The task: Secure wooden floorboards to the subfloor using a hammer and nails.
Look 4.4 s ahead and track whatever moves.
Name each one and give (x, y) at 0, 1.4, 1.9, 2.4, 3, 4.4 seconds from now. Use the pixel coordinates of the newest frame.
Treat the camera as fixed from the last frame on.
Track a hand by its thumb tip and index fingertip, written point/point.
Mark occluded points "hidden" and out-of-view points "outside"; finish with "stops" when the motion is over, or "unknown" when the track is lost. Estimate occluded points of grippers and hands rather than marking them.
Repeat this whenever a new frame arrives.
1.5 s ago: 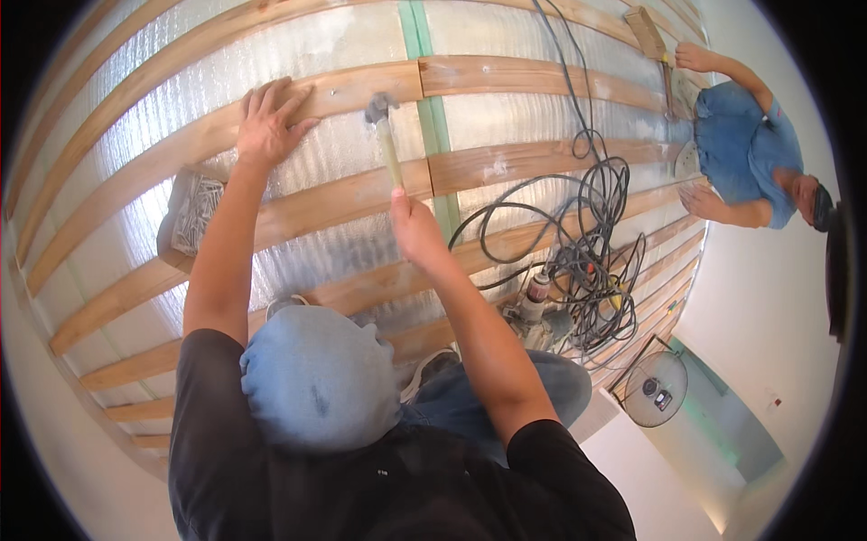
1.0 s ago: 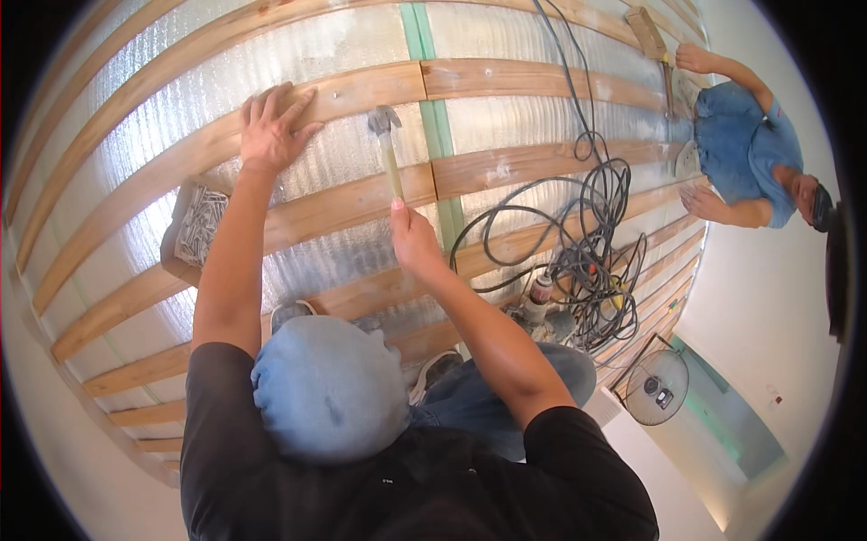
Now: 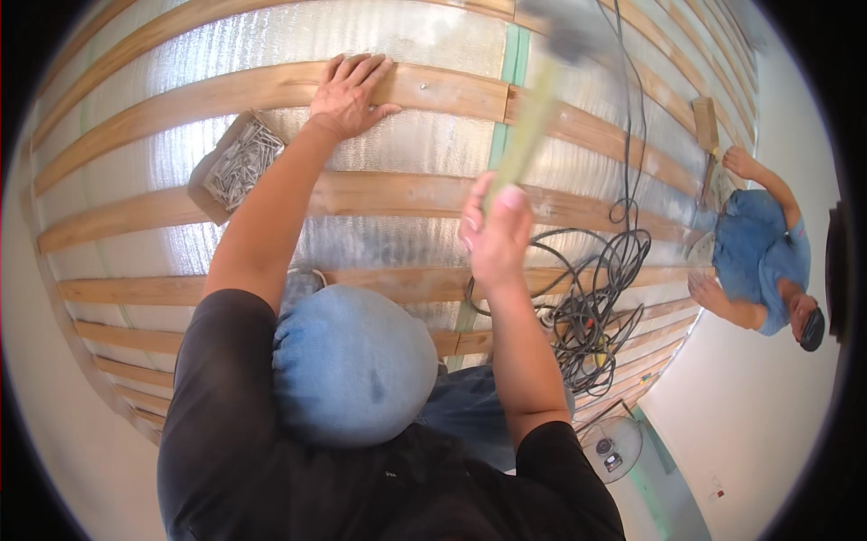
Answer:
claw hammer with pale green handle: (535, 108) (681, 214) (682, 328) (490, 144) (434, 130) (493, 155)
left hand: (397, 105)/(390, 59) (395, 105)/(386, 62) (397, 106)/(391, 60) (408, 103)/(403, 58) (391, 105)/(385, 62) (372, 96)/(366, 53)
right hand: (507, 182)/(469, 199) (553, 241)/(499, 214) (497, 233)/(472, 215) (469, 208)/(456, 200) (438, 174)/(434, 193) (493, 200)/(497, 215)

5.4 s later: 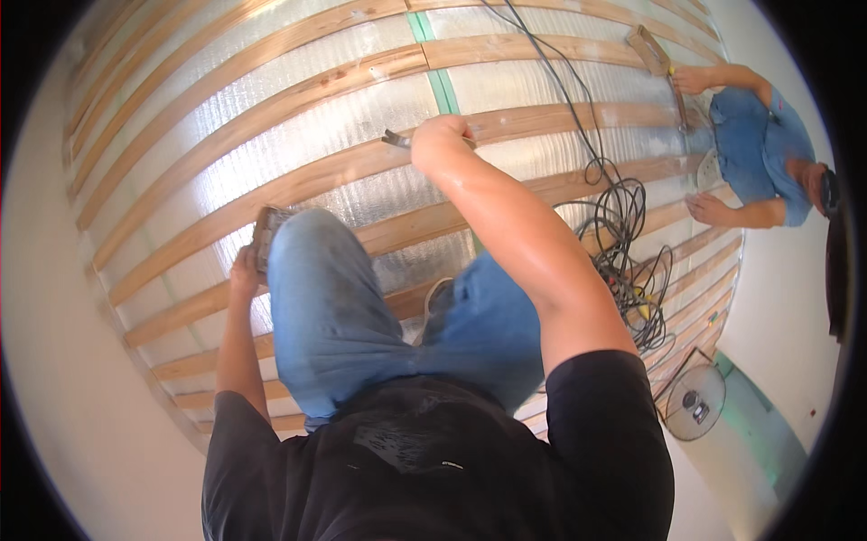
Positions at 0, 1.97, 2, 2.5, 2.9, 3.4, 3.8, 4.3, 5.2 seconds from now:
claw hammer with pale green handle: (404, 141) (421, 146) (420, 146) (430, 152) (436, 159) (403, 90) (389, 82) (379, 92) (416, 127)
cardboard box of nails: (267, 241) (246, 155) (245, 154) (241, 139) (241, 139) (241, 139) (241, 139) (241, 139) (255, 158)
steel nail: hidden hidden hidden (338, 51) (348, 36) (332, 51) (332, 51) hidden hidden
left hand: (241, 260)/(240, 255) (238, 141)/(237, 140) (242, 134)/(241, 133) (351, 73)/(349, 72) (362, 70)/(362, 71) (321, 101)/(316, 68) (314, 108)/(320, 79) (312, 111)/(319, 82) (245, 145)/(241, 147)
right hand: (424, 162)/(423, 152) (456, 163)/(476, 165) (456, 164)/(476, 166) (460, 173)/(480, 179) (460, 186)/(478, 193) (411, 128)/(418, 140) (404, 117)/(412, 135) (400, 121)/(408, 132) (435, 157)/(443, 177)

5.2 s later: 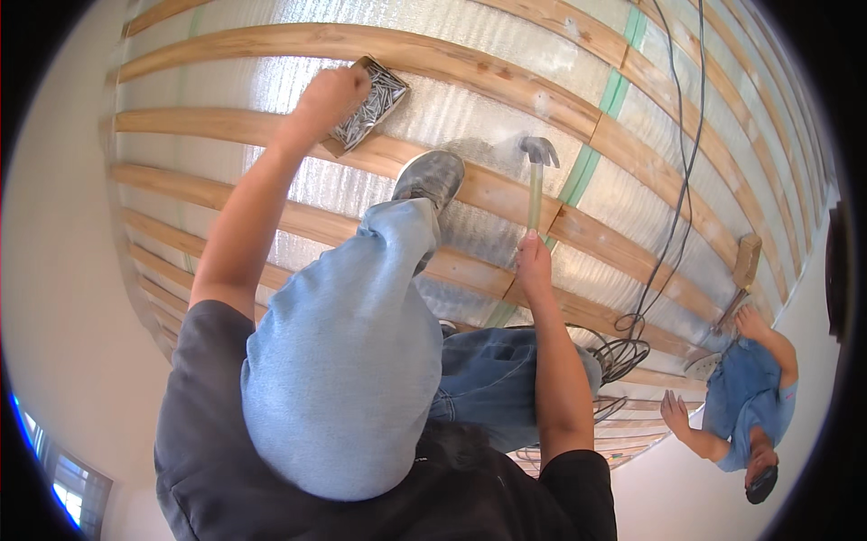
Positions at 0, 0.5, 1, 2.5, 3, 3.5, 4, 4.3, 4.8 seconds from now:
claw hammer with pale green handle: (536, 187) (529, 182) (531, 181) (669, 222) (683, 347) (590, 197) (544, 137) (552, 141) (550, 147)
cardboard box of nails: (366, 105) (371, 104) (363, 84) stops
left hand: (362, 75)/(356, 70) (384, 90)/(378, 85) (531, 84)/(529, 83) (474, 92)/(496, 70) (474, 92)/(497, 71) (476, 93)/(498, 70) (474, 98)/(498, 76) (483, 93)/(505, 71) (386, 70)/(377, 48)
right hand: (530, 231)/(521, 250) (526, 229)/(519, 242) (527, 227)/(517, 245) (576, 219)/(550, 207) (583, 251)/(551, 217) (546, 200)/(537, 200) (533, 184)/(525, 196) (543, 180)/(531, 197) (549, 190)/(539, 205)

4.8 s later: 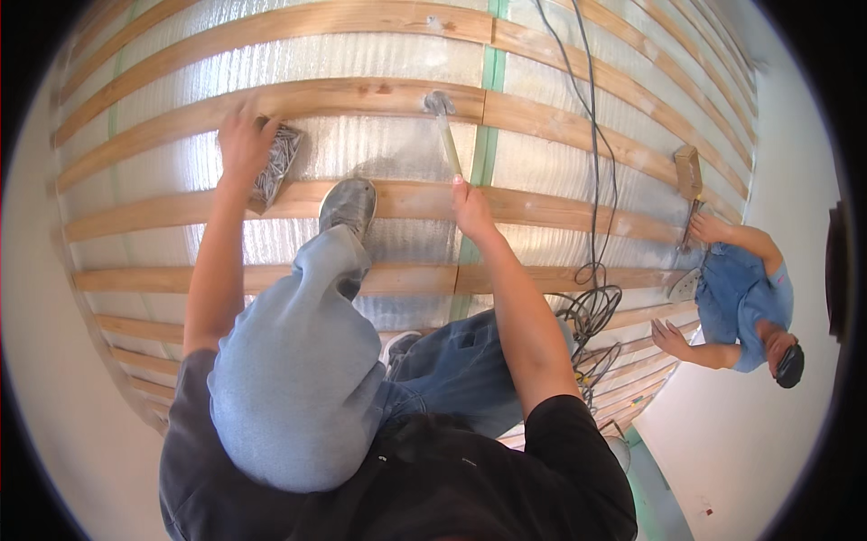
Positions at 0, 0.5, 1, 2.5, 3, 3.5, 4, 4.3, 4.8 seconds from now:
claw hammer with pale green handle: (447, 138) (453, 138) (452, 143) (438, 112) (447, 50) (445, 50) (391, 166) (410, 141) (418, 141)
cardboard box of nails: (274, 165) (259, 96) (273, 87) (267, 56) stops
left hand: (279, 122)/(267, 104) (236, 102)/(232, 102) (266, 72)/(258, 66) (425, 20)/(426, 14) (417, 21)/(427, 1) (403, 11)/outside (401, 10)/outside stops
right hand: (457, 177)/(456, 194) (455, 176)/(452, 199) (454, 179)/(451, 203) (434, 160)/(423, 176) (434, 94)/(420, 112) (435, 93)/(424, 113) (381, 209)/(376, 220) (392, 192)/(379, 206) (404, 186)/(388, 203)

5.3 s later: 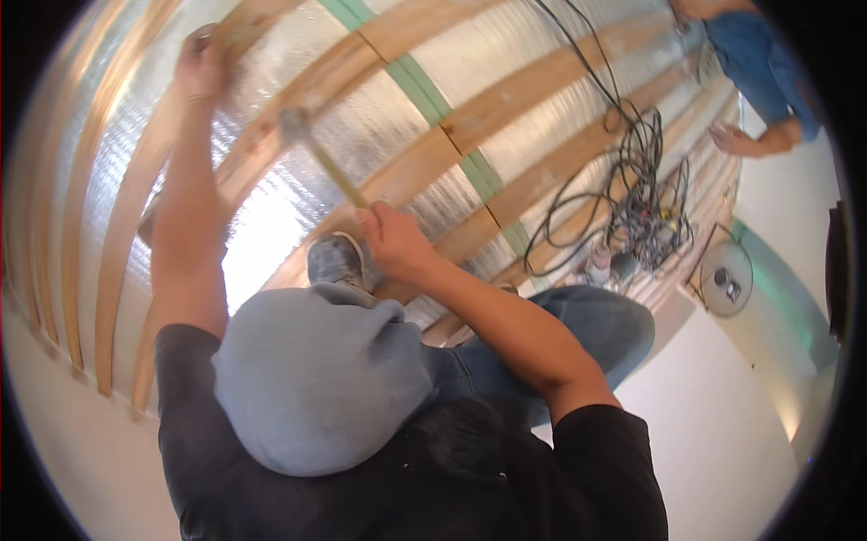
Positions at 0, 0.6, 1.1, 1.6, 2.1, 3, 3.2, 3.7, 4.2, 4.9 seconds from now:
claw hammer with pale green handle: (322, 160) (424, 253) (427, 225) (480, 168) (482, 174) (490, 167) (489, 167) (485, 166) (275, 24) (284, 25)
left hand: (225, 35)/(222, 24) (211, 38)/(212, 24) (214, 39)/(216, 24) (207, 41)/(209, 30) (204, 58)/(207, 39) (161, 208)/(157, 206) (168, 152)/(164, 140) (232, 24)/(231, 24) (242, 24)/(243, 25) (215, 36)/(210, 20)
right hand: (370, 210)/(381, 221) (464, 297)/(477, 309) (459, 266)/(472, 283) (490, 220)/(490, 246) (506, 222)/(509, 243) (513, 221)/(519, 240) (511, 218)/(516, 238) (508, 217)/(513, 241) (325, 86)/(342, 121) (303, 77)/(315, 96)

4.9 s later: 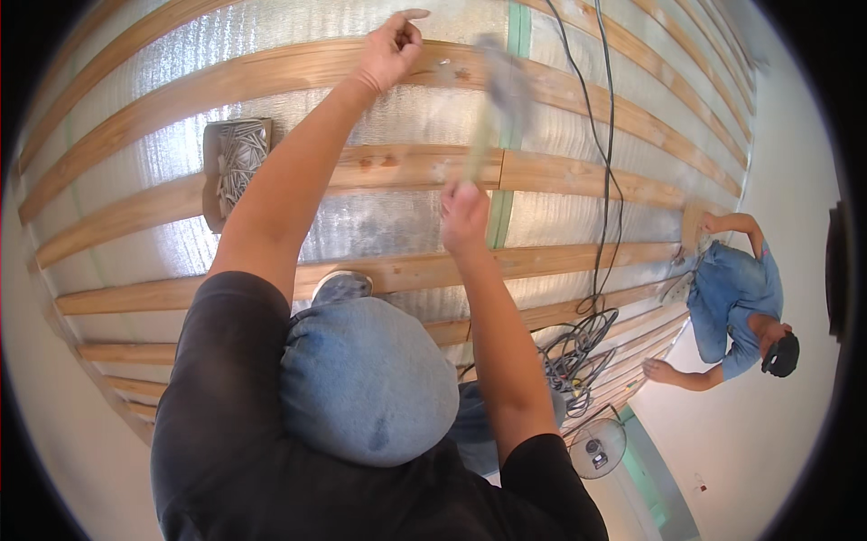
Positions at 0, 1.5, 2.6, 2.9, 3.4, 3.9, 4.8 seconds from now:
claw hammer with pale green handle: (488, 119) (462, 95) (679, 277) (542, 89) (570, 99) (449, 103) (527, 160)
left hand: (419, 45)/(428, 26) (414, 46)/(427, 28) (402, 47)/(410, 31) (405, 49)/(409, 36) (410, 45)/(413, 34) (414, 45)/(415, 36) (194, 157)/(193, 161)
right hand: (471, 175)/(452, 184) (461, 157)/(446, 183) (476, 209)/(454, 205) (501, 168)/(472, 183) (479, 171)/(453, 179) (451, 156)/(436, 181) (522, 212)/(519, 209)

